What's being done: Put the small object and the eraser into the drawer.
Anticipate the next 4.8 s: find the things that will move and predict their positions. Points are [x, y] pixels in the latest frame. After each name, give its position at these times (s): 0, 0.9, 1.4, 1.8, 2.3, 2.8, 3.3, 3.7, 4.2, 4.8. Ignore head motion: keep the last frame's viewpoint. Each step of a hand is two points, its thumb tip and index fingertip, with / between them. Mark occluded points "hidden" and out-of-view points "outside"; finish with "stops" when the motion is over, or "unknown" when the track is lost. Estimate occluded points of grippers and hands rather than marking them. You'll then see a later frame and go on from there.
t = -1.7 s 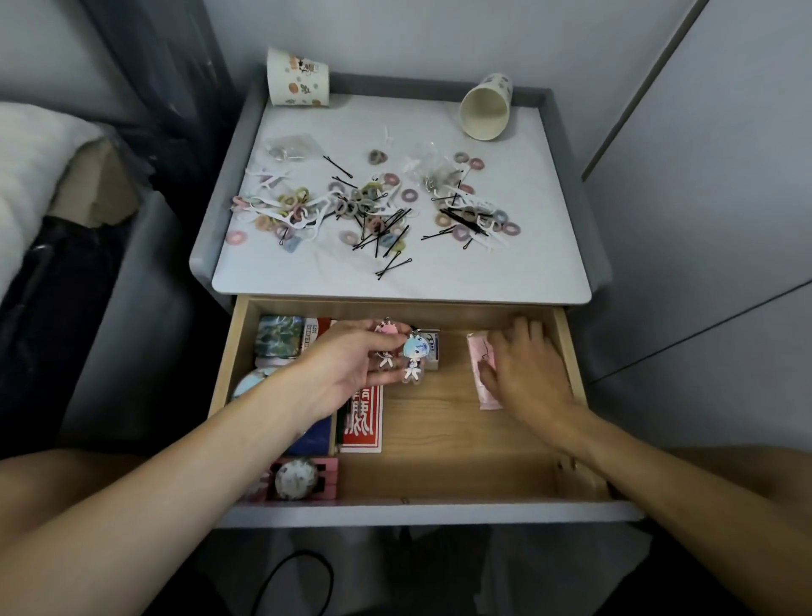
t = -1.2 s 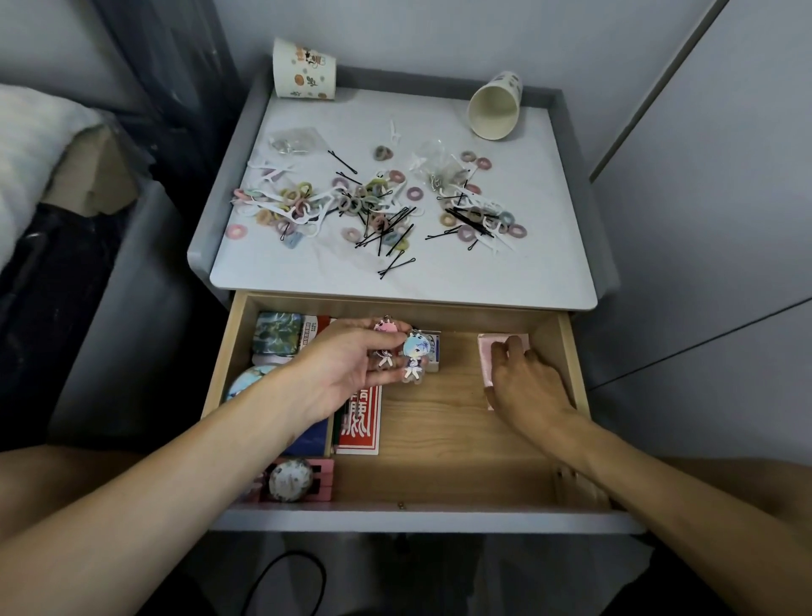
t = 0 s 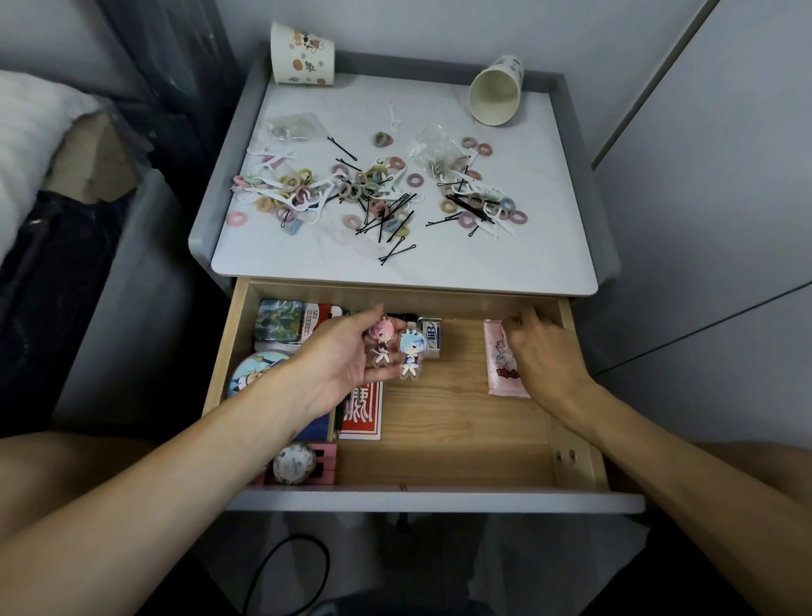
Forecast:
pair of anime figure keychains: [398, 345] [401, 353] [394, 390] [395, 390] stops
small clear zip bag with trinket: [439, 150] [439, 150] [439, 150] [439, 150] [439, 150] [439, 150] [453, 123] [438, 110] [419, 97] [440, 341]
small clear zip bag with trinket: [296, 128] [296, 128] [296, 128] [296, 128] [296, 128] [296, 128] [296, 128] [294, 122] [318, 68] hidden
left hand: [383, 309]/[407, 326] [391, 331]/[398, 320] [389, 358]/[388, 350] [382, 358]/[386, 351] [385, 339]/[386, 341] [399, 159]/[400, 156] [415, 154]/[409, 120] [292, 133]/[280, 110] [325, 94]/[322, 68] [420, 325]/[426, 338]
right hand: [544, 367]/[526, 341] [399, 355]/[405, 352] [400, 396]/[406, 387] [413, 391]/[414, 390] [427, 351]/[421, 347] [449, 160]/[463, 149] [458, 138]/[464, 134] [439, 115]/[440, 116] [434, 122]/[434, 116] [432, 328]/[431, 337]

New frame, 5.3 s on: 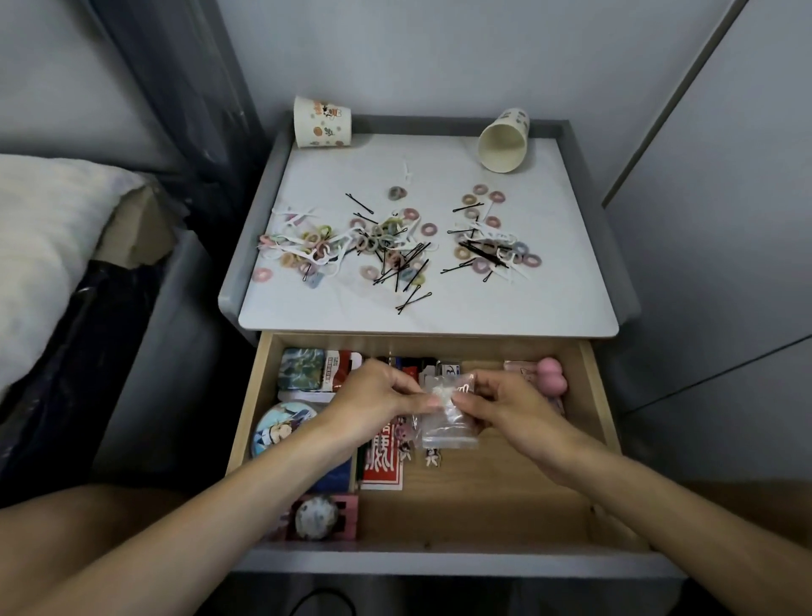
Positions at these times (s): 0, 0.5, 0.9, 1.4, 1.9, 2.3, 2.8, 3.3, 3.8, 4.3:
small clear zip bag with trinket: [449, 411] [481, 385] [472, 382] hidden hidden hidden hidden hidden hidden hidden
small clear zip bag with trinket: hidden [418, 415] [427, 415] [444, 411] [439, 388] [431, 387] [423, 385] [425, 397] [412, 403] [415, 402]
left hand: [444, 401]/[437, 411] [416, 391]/[417, 369] [422, 397]/[421, 372] [429, 386]/[423, 367] [447, 411]/[440, 377] [439, 394]/[436, 376] [435, 385]/[429, 378] [426, 379]/[429, 382] [425, 375]/[423, 383] [421, 368]/[410, 383]
right hand: [453, 397]/[444, 397] [496, 375]/[479, 369] [491, 394]/[475, 378] [427, 382]/[423, 376] [441, 371]/[435, 370] [439, 372]/[432, 372] [446, 370]/[444, 376] [436, 373]/[451, 381] [424, 390]/[447, 403] [433, 377]/[435, 381]

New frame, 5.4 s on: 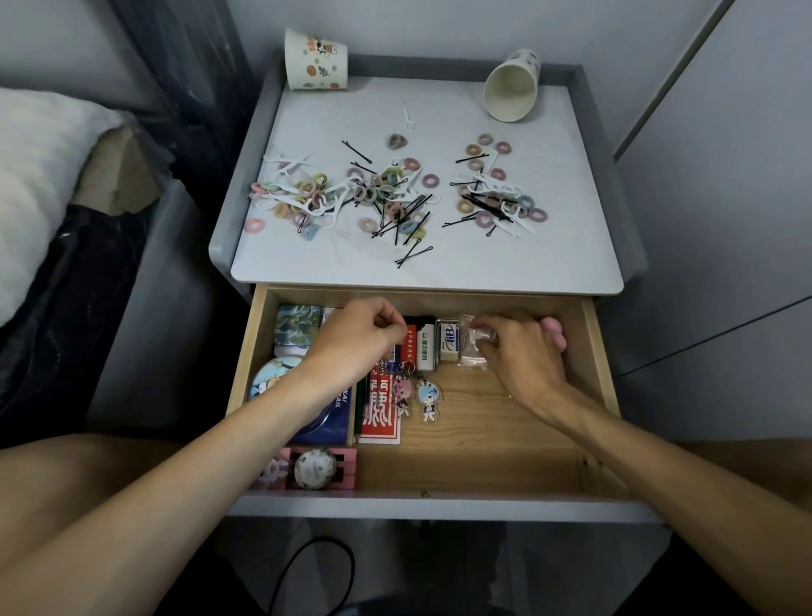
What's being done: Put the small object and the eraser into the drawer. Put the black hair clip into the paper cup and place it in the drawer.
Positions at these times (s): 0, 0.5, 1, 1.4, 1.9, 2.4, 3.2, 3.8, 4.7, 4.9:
printed paper cup: [518, 72] [518, 72] [516, 75] [471, 69] [462, 101] [476, 80] [384, 195] [369, 173] [389, 180] [389, 180]
printed paper cup: [511, 91] [511, 91] [508, 88] [495, 66] [504, 78] [565, 102] [470, 40] stops
left hand: [404, 327]/[407, 328] [424, 222]/[426, 225] [434, 122]/[436, 126] [468, 121]/[461, 26] [465, 143]/[451, 82] [463, 120]/[464, 60] [424, 231]/[381, 148] [408, 208]/[363, 125] [425, 211]/[385, 132] [424, 211]/[384, 132]
right hand: [481, 337]/[471, 318] [520, 219]/[505, 209] [541, 74]/[534, 54] [494, 76]/[491, 59] [511, 78]/[507, 89] [600, 94]/[581, 107] [475, 169]/[474, 175] [495, 184]/[499, 184] [486, 193]/[480, 197] [488, 193]/[488, 205]

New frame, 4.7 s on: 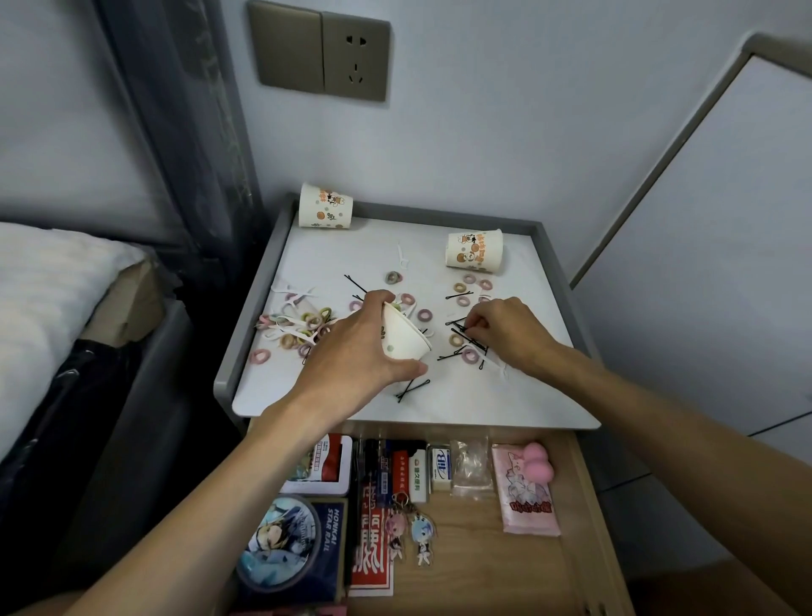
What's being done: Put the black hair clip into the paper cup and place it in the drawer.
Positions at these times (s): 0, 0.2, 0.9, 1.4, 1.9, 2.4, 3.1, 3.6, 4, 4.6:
printed paper cup: [401, 335] [401, 335] [398, 343] [405, 339] [395, 330] [398, 331] [401, 330] [399, 326] [379, 314] [377, 316]
bunch of black hair clips: [469, 338] [468, 337] [456, 297] [422, 331] hidden hidden hidden hidden hidden hidden
bunch of black bobby pins: hidden hidden hidden hidden [514, 325] [514, 325] [515, 302] [519, 295] [443, 286] [444, 297]
left hand: [433, 364]/[395, 291] [432, 363]/[394, 290] [425, 375]/[395, 292] [425, 379]/[405, 288] [428, 364]/[390, 283] [433, 362]/[393, 282] [435, 361]/[397, 283] [434, 357]/[393, 279] [421, 343]/[373, 269] [417, 341]/[370, 270]
right hand: [473, 330]/[467, 331] [475, 329]/[474, 339] [464, 295]/[458, 297] [423, 338]/[422, 336] [504, 317]/[514, 312] [522, 302]/[517, 300] [519, 310]/[523, 318] [524, 299]/[518, 295] [458, 287]/[454, 291] [459, 289]/[456, 294]

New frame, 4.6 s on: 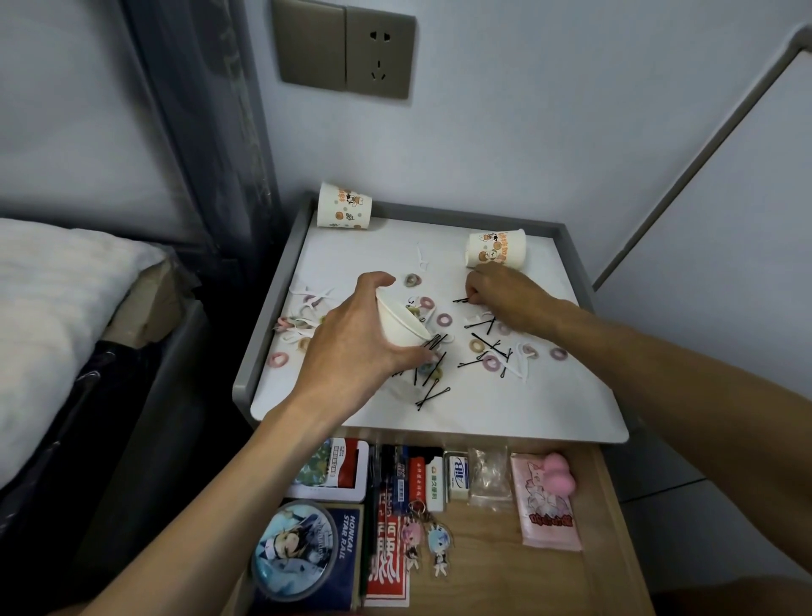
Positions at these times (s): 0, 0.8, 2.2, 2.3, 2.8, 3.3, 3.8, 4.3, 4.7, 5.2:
printed paper cup: [400, 323] [400, 322] [401, 320] [401, 318] [407, 321] stops
bunch of black bobby pins: [464, 301] [468, 274] [472, 328] [471, 320] [482, 337] [481, 334] [429, 310] hidden hidden hidden
left hand: [441, 350]/[393, 275] [438, 353]/[394, 275] [437, 351]/[396, 272] [437, 350]/[396, 272] [444, 355]/[402, 275] [443, 357]/[402, 275] [453, 363]/[413, 280] [447, 365]/[409, 279] [450, 366]/[409, 281] [447, 360]/[408, 278]
right hand: [479, 293]/[477, 298] [478, 288]/[468, 286] [487, 324]/[487, 326] [484, 320]/[489, 322] [493, 344]/[489, 338] [503, 331]/[498, 325] [443, 311]/[431, 310] [489, 343]/[491, 335] [485, 363]/[497, 359] [502, 366]/[495, 355]

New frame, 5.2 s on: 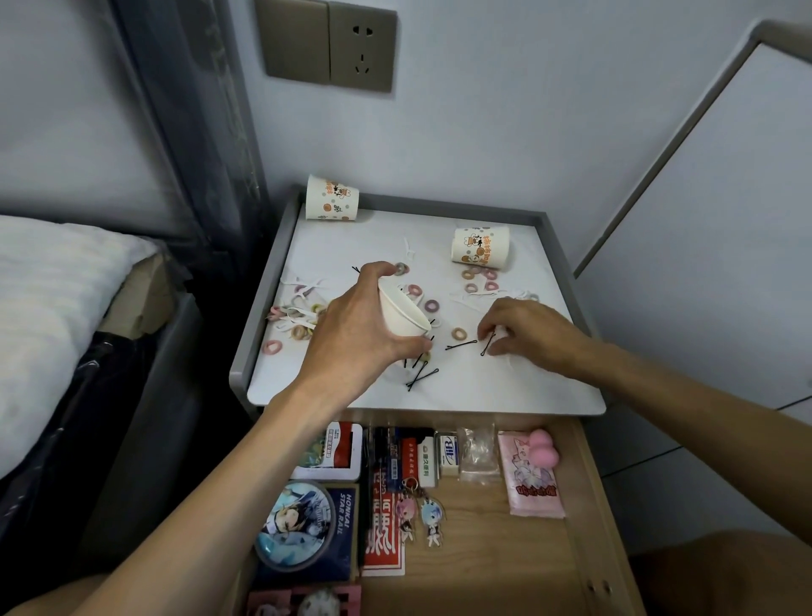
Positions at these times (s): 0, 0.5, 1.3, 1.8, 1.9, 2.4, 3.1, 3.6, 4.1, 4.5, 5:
printed paper cup: [401, 310] [376, 292] [364, 289] [355, 289] [361, 295] [383, 303] [355, 289] stops
bunch of black bobby pins: [487, 343] [458, 348] [414, 381] [427, 342] [437, 287] [392, 285] hidden hidden hidden hidden hidden
bunch of black bobby pins: hidden [410, 343] [410, 343] [410, 343] [410, 343] [410, 343] [411, 337] [431, 313] [424, 320] [418, 333] [426, 309]
left hand: [436, 341]/[397, 265] [416, 319]/[368, 249] [408, 315]/[353, 248] [399, 316]/[351, 253] [402, 324]/[353, 257] [415, 334]/[369, 252] [394, 315]/[342, 244] stops
right hand: [488, 349]/[482, 339] [459, 357]/[455, 344] [415, 388]/[412, 375] [432, 333]/[435, 337] [445, 289]/[444, 294] [395, 281]/[392, 280] [425, 329]/[424, 328] [450, 308]/[436, 305] [437, 314]/[428, 313] [426, 332]/[423, 327] [443, 307]/[440, 311]

